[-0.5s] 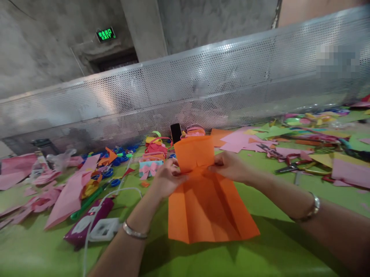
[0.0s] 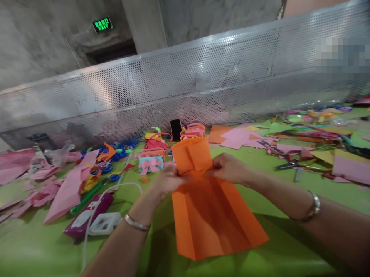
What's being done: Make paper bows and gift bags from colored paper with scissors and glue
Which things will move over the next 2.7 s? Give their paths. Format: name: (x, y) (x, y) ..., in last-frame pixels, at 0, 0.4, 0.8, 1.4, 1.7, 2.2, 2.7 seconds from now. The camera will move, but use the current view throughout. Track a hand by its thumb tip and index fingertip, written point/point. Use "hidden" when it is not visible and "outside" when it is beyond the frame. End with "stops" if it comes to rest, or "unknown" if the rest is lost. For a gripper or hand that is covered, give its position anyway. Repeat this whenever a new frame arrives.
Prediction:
creased orange paper sheet: (208, 202) (209, 211) (217, 217) (224, 216) (230, 218) (228, 212) (235, 221)

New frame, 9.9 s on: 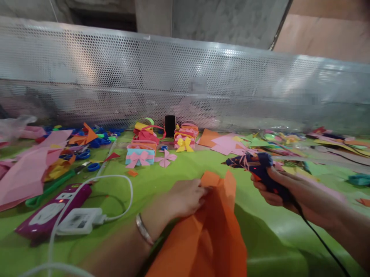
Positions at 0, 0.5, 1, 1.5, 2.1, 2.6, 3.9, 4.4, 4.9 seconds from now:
creased orange paper sheet: (205, 235) (230, 235) (245, 237) (249, 241) (239, 241) (235, 238) hidden (251, 236) (232, 222)
blue hot glue gun: (260, 168) (284, 179) (267, 199) (264, 207) (234, 194) (227, 181) (216, 176) (223, 182) (238, 196)
left hand: (204, 201)/(208, 195) (212, 203)/(200, 189) (197, 200)/(197, 197) (198, 202)/(213, 179) (192, 196)/(211, 179) (192, 195)/(197, 171) unknown
right hand: (263, 168)/(257, 181) (291, 183)/(275, 199) (277, 209)/(277, 232) (268, 206)/(283, 235) (235, 190)/(256, 216) (232, 180)/(249, 200) (217, 173)/(235, 190) (225, 179)/(243, 198) (242, 192)/(258, 216)

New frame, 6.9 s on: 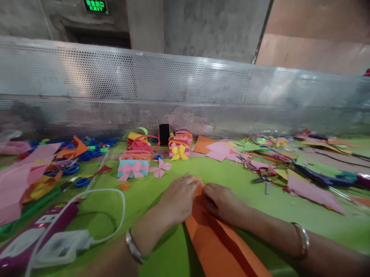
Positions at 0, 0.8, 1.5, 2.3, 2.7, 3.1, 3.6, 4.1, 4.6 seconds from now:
creased orange paper sheet: (217, 239) (221, 250) (204, 226) (216, 223) (200, 202) (202, 205) (198, 202) (190, 205) (193, 212)
left hand: (193, 195)/(200, 183) (199, 204)/(189, 184) (179, 192)/(181, 166) (176, 167)/(172, 163) (192, 174)/(189, 171) (187, 175)/(184, 176) (199, 189)/(190, 163) (179, 188)/(186, 178) (179, 189)/(188, 180)
right hand: (207, 201)/(204, 202) (201, 205)/(191, 190) (199, 186)/(195, 167) (197, 194)/(202, 195) (197, 170)/(194, 172) (195, 187)/(191, 176) (200, 181)/(195, 177) (203, 183)/(196, 182) (204, 183)/(201, 183)

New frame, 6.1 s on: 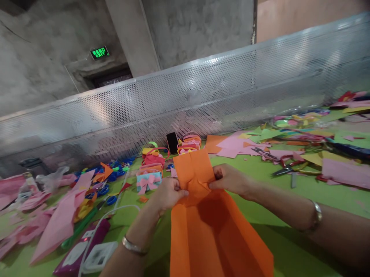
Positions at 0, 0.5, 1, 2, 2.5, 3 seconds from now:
creased orange paper sheet: (208, 219) (214, 218) (202, 218) (223, 219) (227, 213) (227, 216)
left hand: (192, 195)/(189, 196) (194, 190)/(195, 190) (194, 199)/(197, 192) (191, 172)/(191, 181) (181, 168)/(179, 182) (194, 178)/(192, 176)
right hand: (210, 190)/(207, 188) (212, 189)/(211, 189) (209, 196)/(196, 185) (208, 183)/(205, 173) (208, 183)/(205, 172) (208, 187)/(205, 177)

